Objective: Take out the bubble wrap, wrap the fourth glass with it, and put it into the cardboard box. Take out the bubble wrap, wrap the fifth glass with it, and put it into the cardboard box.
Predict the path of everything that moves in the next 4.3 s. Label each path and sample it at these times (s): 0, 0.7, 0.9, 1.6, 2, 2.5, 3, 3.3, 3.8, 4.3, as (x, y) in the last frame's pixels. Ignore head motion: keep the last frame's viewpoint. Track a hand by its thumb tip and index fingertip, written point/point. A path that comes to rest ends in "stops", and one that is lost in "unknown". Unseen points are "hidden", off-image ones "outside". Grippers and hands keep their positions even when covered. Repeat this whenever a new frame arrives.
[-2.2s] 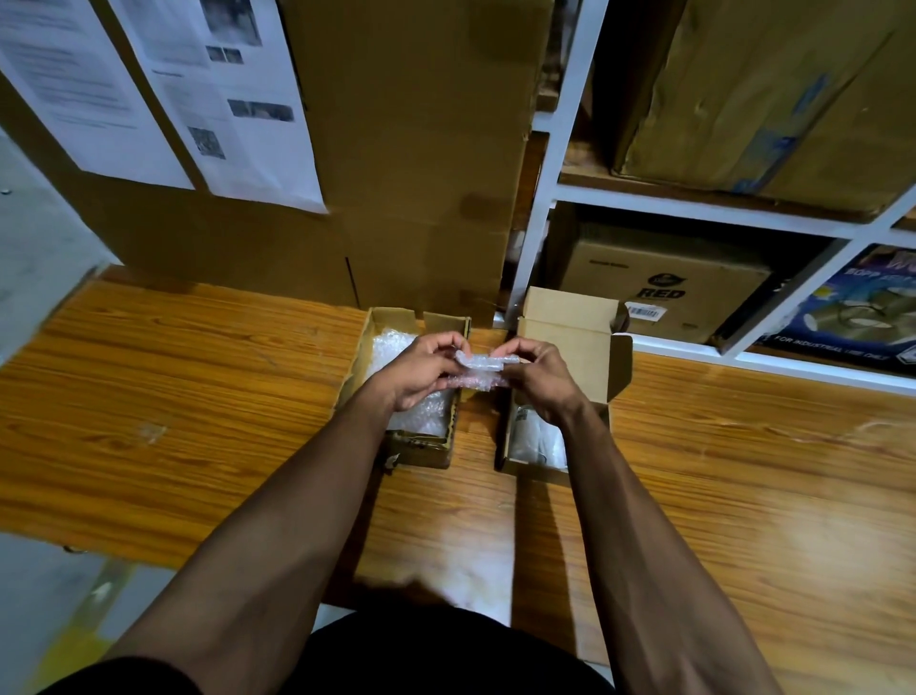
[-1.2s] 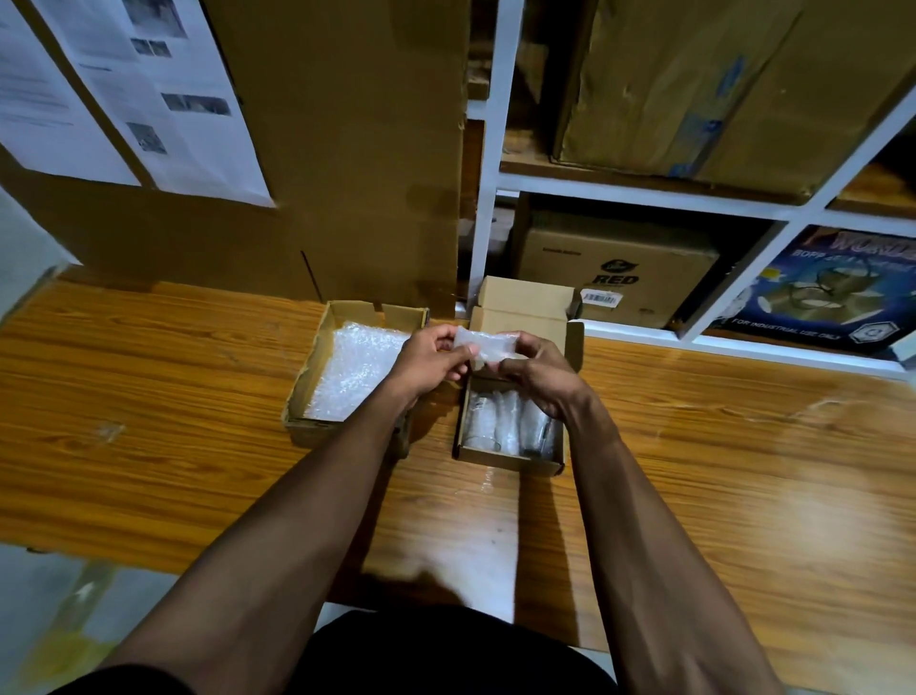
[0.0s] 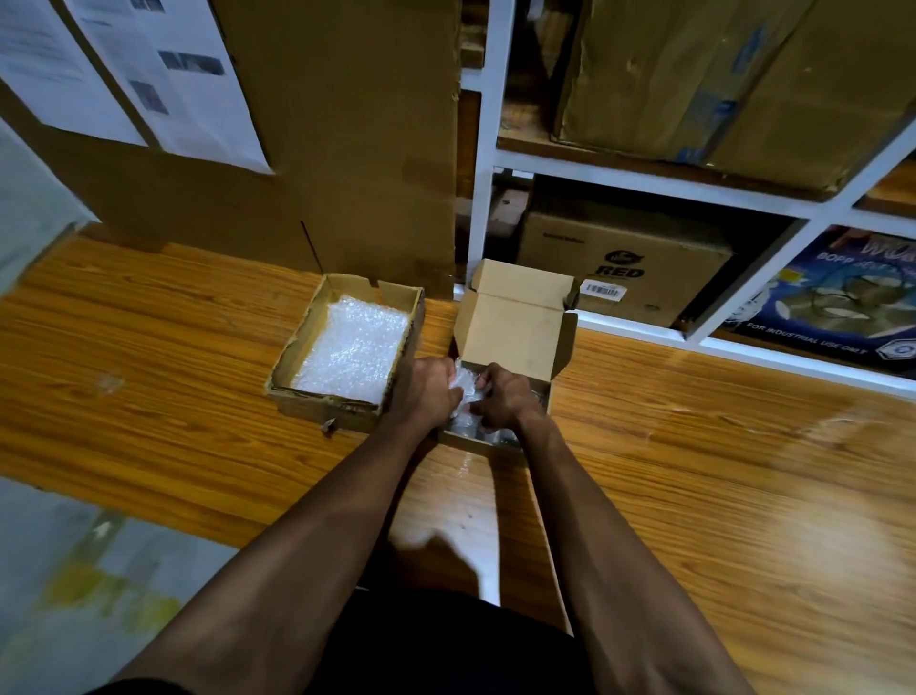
clear bubble wrap sheet: (352, 350) (352, 350) (352, 350) (352, 350) (352, 350) (352, 350) (352, 350) (352, 350) (371, 336) (380, 353)
left hand: (460, 386)/(449, 382) (464, 388)/(458, 383) (457, 388)/(453, 392) (470, 418)/(459, 387) (479, 419)/(465, 383) (480, 422)/(468, 381) (482, 422)/(467, 379) (486, 415)/(469, 382) (370, 344)/(368, 327) (370, 362)/(363, 348)
right hand: (474, 411)/(482, 389) (479, 412)/(487, 391) (477, 410)/(488, 391) (478, 412)/(485, 389) (480, 412)/(488, 389) (500, 424)/(511, 389) (515, 422)/(535, 390) (514, 419)/(533, 387) (411, 365)/(416, 353) (384, 355)/(398, 341)

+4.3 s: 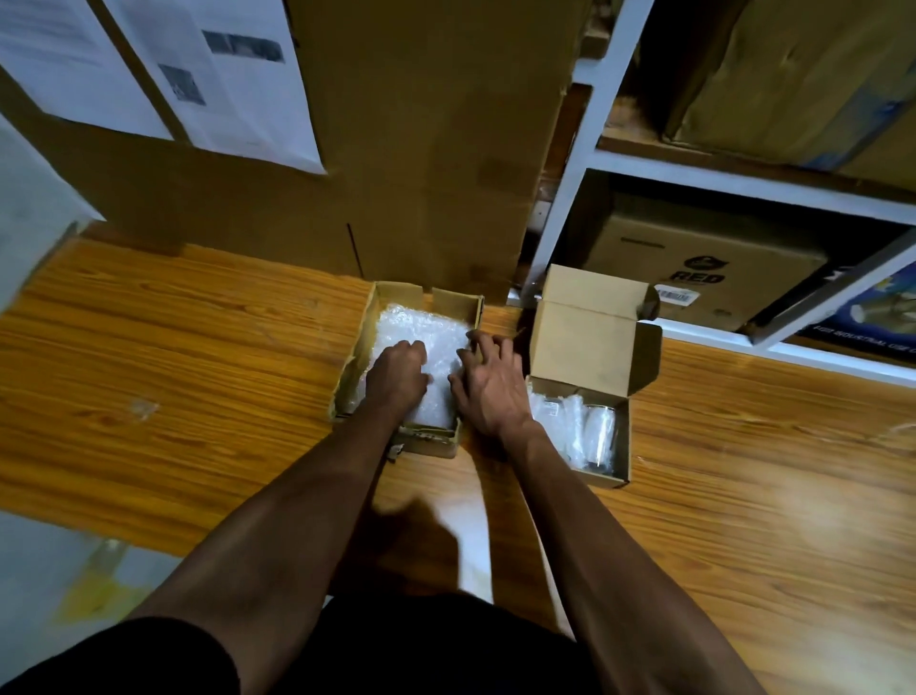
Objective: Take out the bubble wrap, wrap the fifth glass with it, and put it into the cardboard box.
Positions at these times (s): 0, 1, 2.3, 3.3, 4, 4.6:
clear bubble wrap sheet: (426, 361) (433, 336) (558, 390) (578, 359) (570, 372) (571, 380)
left hand: (430, 377)/(421, 363) (413, 311)/(384, 301) (497, 365)/(523, 363) (570, 375)/(575, 360) (553, 362)/(543, 337) (530, 326)/(549, 343)
right hand: (454, 375)/(465, 357) (480, 314)/(470, 321) (616, 376)/(600, 376) (600, 321)/(563, 359) (589, 361)/(579, 343) (607, 348)/(591, 352)

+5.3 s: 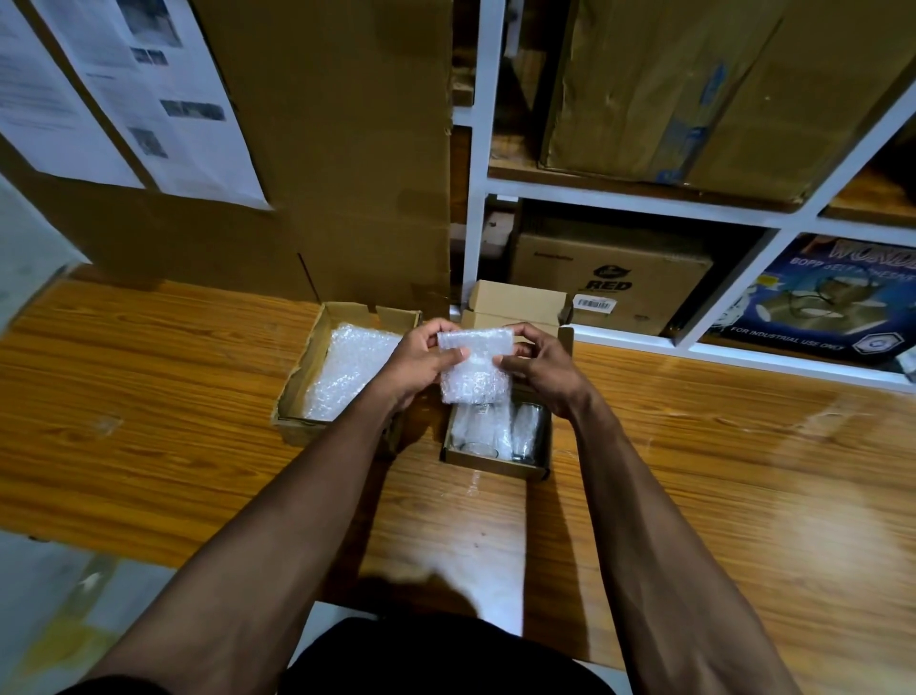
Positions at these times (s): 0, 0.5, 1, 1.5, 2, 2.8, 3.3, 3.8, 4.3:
clear bubble wrap sheet: (475, 365) (478, 361) (477, 368) (480, 368) (505, 364) (542, 420) (545, 417) (548, 420) (541, 423)
left hand: (467, 354)/(462, 341) (451, 352)/(470, 346) (465, 365)/(464, 346) (461, 373)/(469, 359) (485, 356)/(486, 339) (548, 424)/(540, 404) (548, 423)/(533, 400) (547, 417)/(536, 407) (546, 432)/(539, 409)
right hand: (495, 363)/(496, 344) (505, 354)/(494, 350) (495, 369)/(494, 352) (503, 376)/(496, 368) (516, 377)/(518, 357) (556, 431)/(560, 412) (555, 425)/(561, 403) (549, 405)/(557, 408) (553, 408)/(550, 409)

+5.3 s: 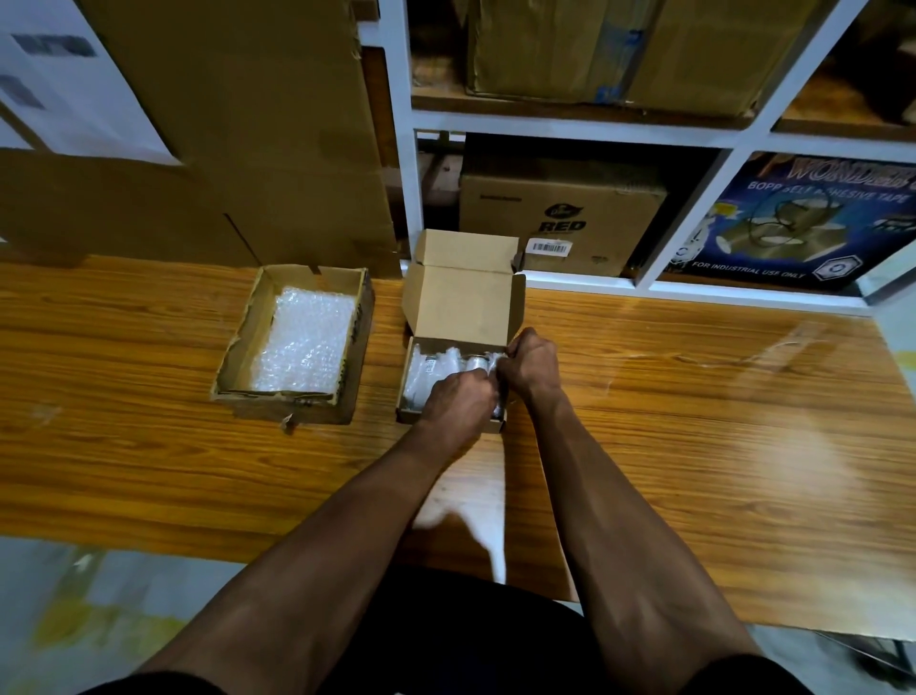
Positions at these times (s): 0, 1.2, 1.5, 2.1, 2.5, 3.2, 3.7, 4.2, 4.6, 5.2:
left hand: (492, 391)/(492, 385) (458, 387)/(446, 353) (457, 385)/(452, 345) (456, 383)/(454, 343) (455, 382)/(453, 342) (452, 382)/(445, 341) (447, 387)/(434, 354) (422, 392)/(418, 361) (443, 382)/(444, 348) (456, 393)/(449, 355)
right hand: (504, 361)/(514, 349) (491, 371)/(498, 360) (496, 377)/(507, 361) (489, 368)/(502, 353) (494, 388)/(505, 354) (460, 400)/(474, 352) (450, 403)/(457, 354) (449, 408)/(453, 350) (460, 387)/(477, 353) (466, 396)/(492, 356)

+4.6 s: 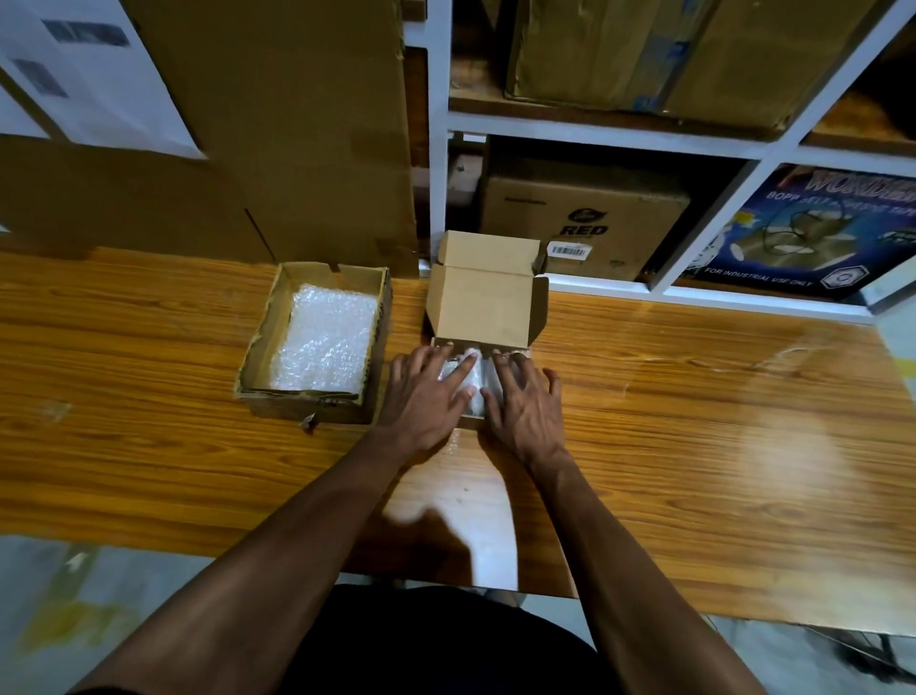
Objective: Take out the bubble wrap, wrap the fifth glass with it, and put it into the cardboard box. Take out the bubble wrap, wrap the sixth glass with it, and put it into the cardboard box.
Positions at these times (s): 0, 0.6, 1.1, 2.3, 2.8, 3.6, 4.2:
left hand: (470, 384)/(469, 349) (481, 395)/(473, 356) (477, 392)/(473, 358) (436, 394)/(450, 353) (436, 386)/(450, 346) (335, 358)/(324, 335) (324, 314)/(329, 287)
right hand: (486, 389)/(502, 355) (492, 398)/(516, 358) (495, 408)/(519, 355) (480, 407)/(479, 357) (477, 408)/(479, 357) (356, 339)/(358, 322) (355, 340)/(362, 308)

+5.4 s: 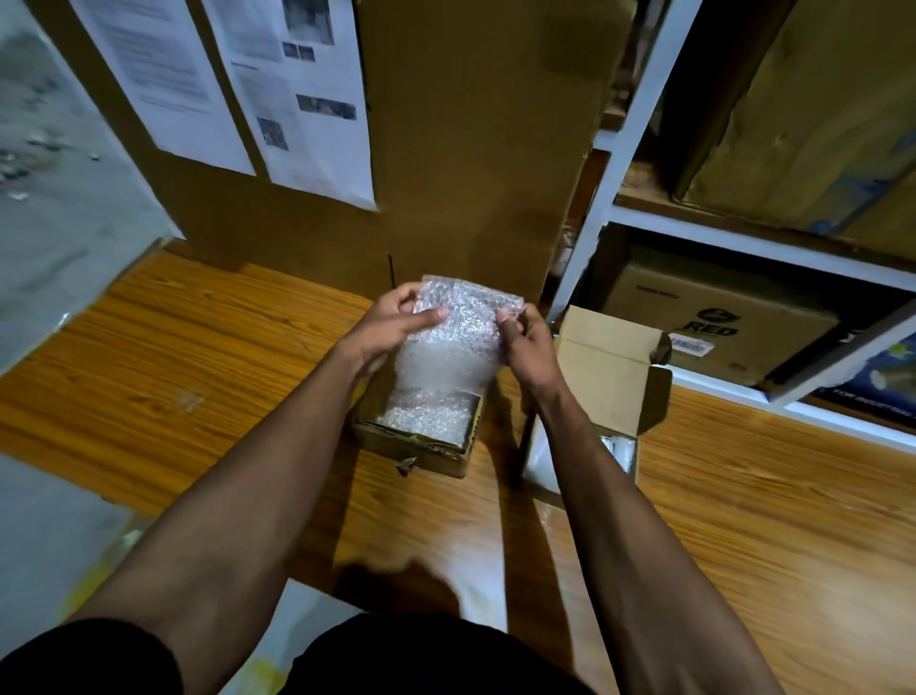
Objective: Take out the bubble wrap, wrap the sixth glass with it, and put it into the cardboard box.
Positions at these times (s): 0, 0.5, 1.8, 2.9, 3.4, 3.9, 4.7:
clear bubble wrap sheet: (455, 337) (476, 358) (514, 378) (524, 390) (530, 395) (536, 391) (549, 375)
left hand: (451, 316)/(435, 292) (465, 339)/(432, 311) (498, 375)/(487, 348) (461, 367)/(470, 359) (458, 340)/(482, 367) (479, 382)/(477, 355) (465, 374)/(479, 365)
right hand: (498, 311)/(501, 325) (501, 361)/(514, 333) (549, 335)/(547, 335) (590, 379)/(586, 375) (592, 376)/(586, 378) (595, 387)/(596, 381) (616, 386)/(611, 389)

